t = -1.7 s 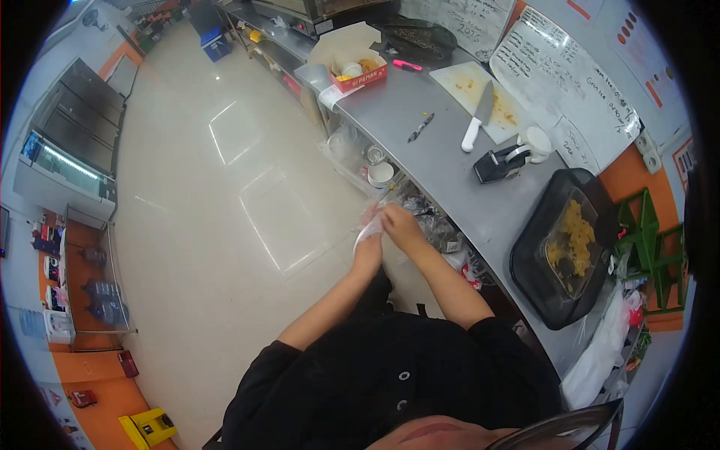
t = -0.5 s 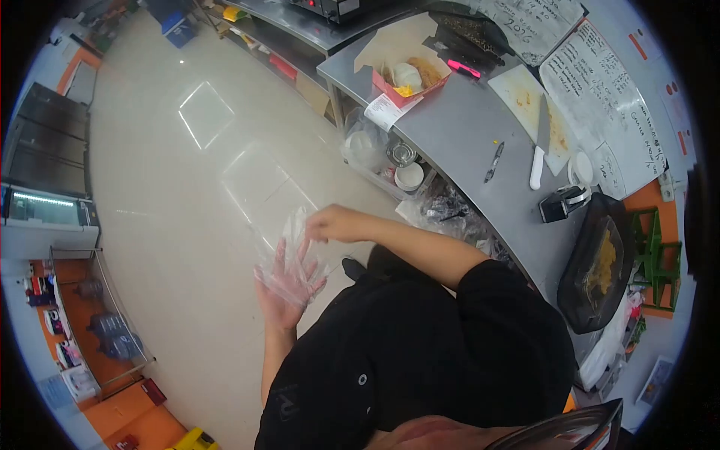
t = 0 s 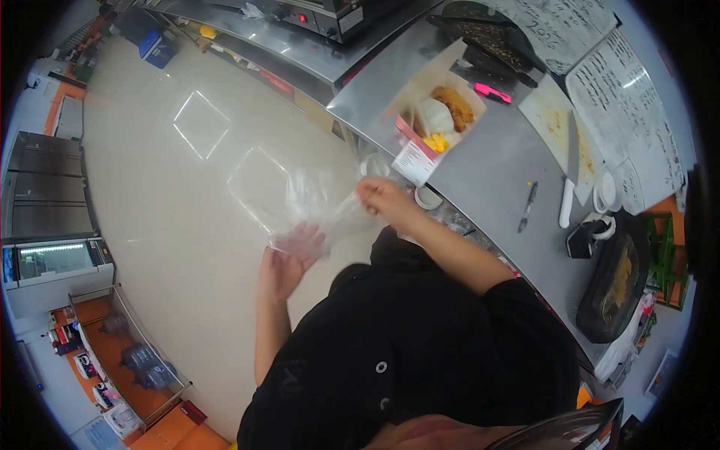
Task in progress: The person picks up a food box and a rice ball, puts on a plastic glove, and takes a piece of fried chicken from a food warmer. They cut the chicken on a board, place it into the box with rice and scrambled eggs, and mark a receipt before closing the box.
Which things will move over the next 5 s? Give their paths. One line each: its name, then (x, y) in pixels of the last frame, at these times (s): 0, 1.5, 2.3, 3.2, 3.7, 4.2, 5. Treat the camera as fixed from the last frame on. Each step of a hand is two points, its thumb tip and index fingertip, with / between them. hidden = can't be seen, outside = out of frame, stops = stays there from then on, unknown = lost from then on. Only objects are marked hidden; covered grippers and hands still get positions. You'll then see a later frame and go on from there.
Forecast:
clear plastic glove: (315, 210) (296, 39) (303, 37) stops
white paper receipt: (414, 163) (422, 169) (491, 197) (493, 173) stops
black pen: (528, 207) (528, 207) (561, 213) (518, 200) (514, 198) (513, 202) (516, 208)
left hand: (268, 239)/(298, 220) (294, 31)/(287, 26) (471, 211)/(483, 200) (476, 178)/(490, 167) (474, 177)/(488, 167) unknown
right hand: (355, 198)/(355, 205) (432, 186)/(437, 174) (556, 206)/(558, 195) (498, 184)/(500, 183) (498, 183)/(499, 180) (496, 187)/(498, 185) (499, 192)/(501, 191)

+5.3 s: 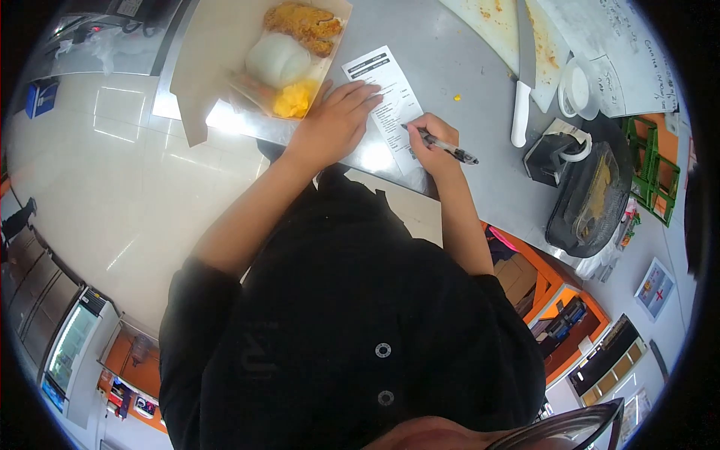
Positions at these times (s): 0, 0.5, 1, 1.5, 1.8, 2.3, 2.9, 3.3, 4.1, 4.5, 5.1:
red and cream food box: (285, 57) (285, 57) (285, 57) (285, 57) (285, 57) (273, 36) (287, 29) (293, 25) (259, 70) stops
black pen: (441, 145) (445, 132) (451, 160) (431, 145) (424, 139) stops
left hand: (361, 118)/(379, 98) (360, 117)/(378, 98) (360, 117)/(378, 98) (359, 125)/(385, 101) (321, 139)/(355, 123) outside (249, 14)/(228, 7) outside (225, 112)/(251, 53) (213, 114)/(247, 82) (220, 117)/(252, 85)
right hand: (411, 126)/(414, 126) (413, 114)/(417, 113) (413, 147)/(416, 145) (443, 130)/(433, 106) (429, 140)/(433, 135) outside (305, 21)/(350, 18) (312, 3)/(356, 16) (264, 125)/(264, 70) (268, 129)/(254, 91) (281, 134)/(264, 91)

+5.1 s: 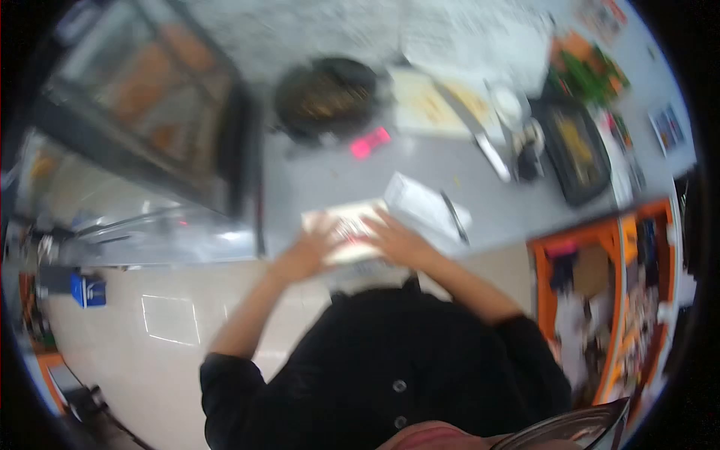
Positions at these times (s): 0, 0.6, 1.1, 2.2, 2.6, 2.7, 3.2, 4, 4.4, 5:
left hand: (335, 265)/(349, 236) (337, 284)/(310, 275) (355, 326)/(344, 329) (398, 411)/(391, 414) (393, 410)/(387, 409) (386, 409)/(378, 413) (365, 340)/(348, 331) (348, 367)/(338, 358) (361, 392)/(358, 386) (323, 438)/(329, 435)
right hand: (380, 259)/(360, 236) (393, 274)/(387, 252) (384, 306)/(389, 300) (441, 328)/(439, 328) (437, 314)/(432, 307) (427, 317)/(422, 306) (351, 352)/(334, 353) (334, 333)/(328, 328) (360, 340)/(355, 339) (303, 309)/(311, 304)

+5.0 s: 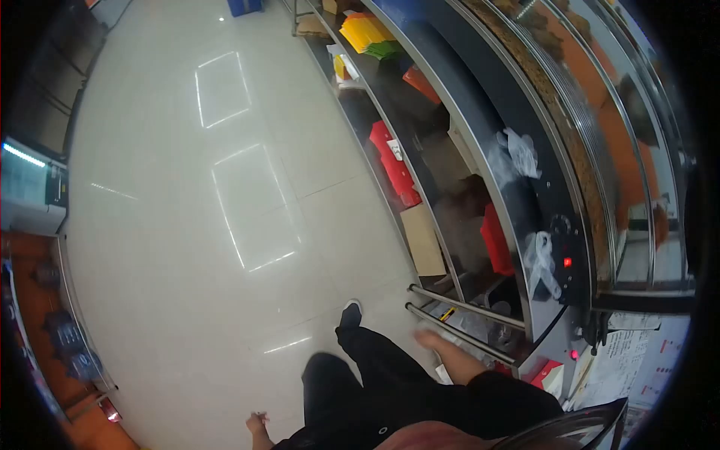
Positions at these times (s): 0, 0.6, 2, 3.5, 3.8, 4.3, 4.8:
blue and orange food box with white inside: hidden (424, 84) (193, 179) (516, 449) (563, 412) (564, 377) (567, 379)
left hand: (255, 411)/(266, 415) (313, 110)/(319, 115) (198, 175)/(201, 179) outside (572, 434)/(562, 437) (568, 430)/(567, 420) (584, 375)/(578, 367)
right hand: (411, 333)/(414, 336) (426, 94)/(435, 83) (315, 207)/(304, 189) (539, 447)/(551, 445) (579, 422)/(582, 420) (579, 392)/(580, 387) (589, 396)/(591, 389)

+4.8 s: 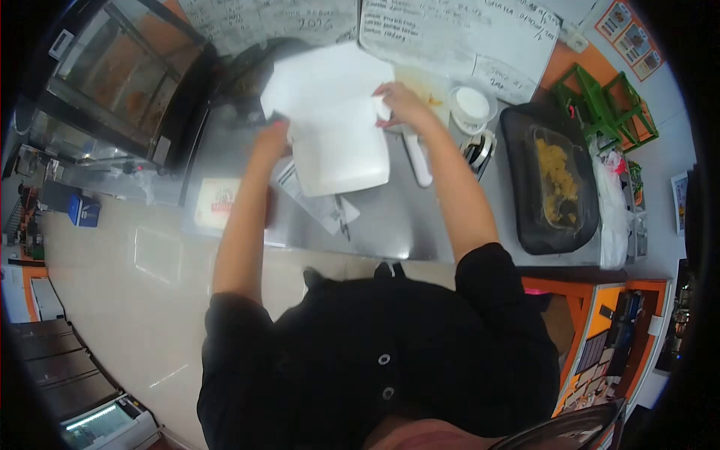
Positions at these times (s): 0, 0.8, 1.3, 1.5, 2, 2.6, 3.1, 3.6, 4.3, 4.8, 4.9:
clear plastic glove: (141, 183) (141, 183) (141, 183) (141, 183) (141, 183) (141, 183) (141, 183) (141, 183) (141, 183) (114, 189) (98, 197)
blue and orange food box with white inside: (335, 141) (402, 227) (401, 226) (401, 226) (395, 241) (389, 238) (381, 156) (355, 132) stops
left hand: (290, 126)/(287, 131) (359, 213)/(355, 194) (360, 213)/(357, 200) (364, 226)/(360, 207) (360, 239)/(359, 212) (342, 235)/(338, 235) (265, 200)/(263, 182) unknown
right hand: (385, 104)/(377, 98) (451, 237)/(451, 215) (451, 233)/(451, 214) (455, 226)/(454, 207) (448, 232)/(445, 229) (433, 225)/(427, 217) (430, 149)/(423, 145) (446, 126)/(450, 124) (106, 172)/(105, 173) (112, 187)/(113, 184) (95, 193)/(97, 192)

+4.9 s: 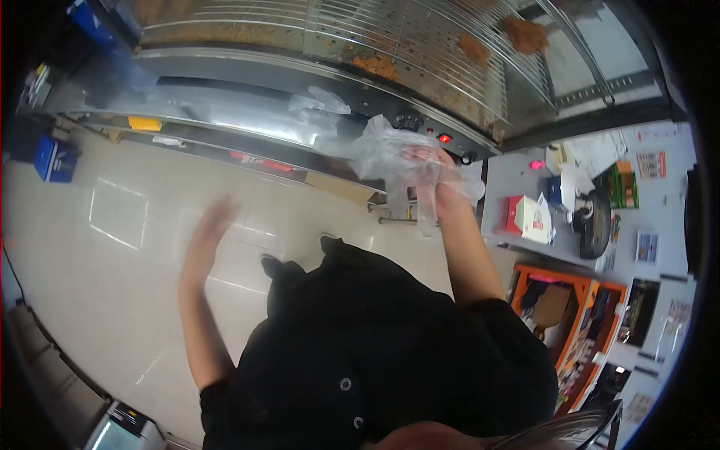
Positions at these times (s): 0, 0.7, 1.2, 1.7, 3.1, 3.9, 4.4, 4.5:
clear plastic glove: (399, 163) (370, 287) (342, 198) (364, 225) (513, 211) (543, 222) (530, 210) (528, 207)
red and cream food box: (526, 218) (526, 218) (526, 218) (526, 218) (526, 215) (545, 216) (527, 209) (525, 209)
white wrapped rice ball: hidden hidden hidden hidden hidden (557, 215) (558, 214) (542, 213)
left hand: (226, 230)/(227, 203) (311, 222)/(329, 244) (276, 172)/(352, 155) (331, 189)/(387, 202) (519, 235)/(526, 189) (538, 219)/(550, 211) (533, 202)/(531, 195) (532, 200)/(529, 194)
right hand: (423, 157)/(413, 154) (418, 256)/(390, 256) (364, 277)/(383, 267) (336, 270)/(335, 268) (536, 236)/(541, 214) (564, 201)/(558, 187) (558, 228)/(560, 221) (543, 227)/(543, 215)

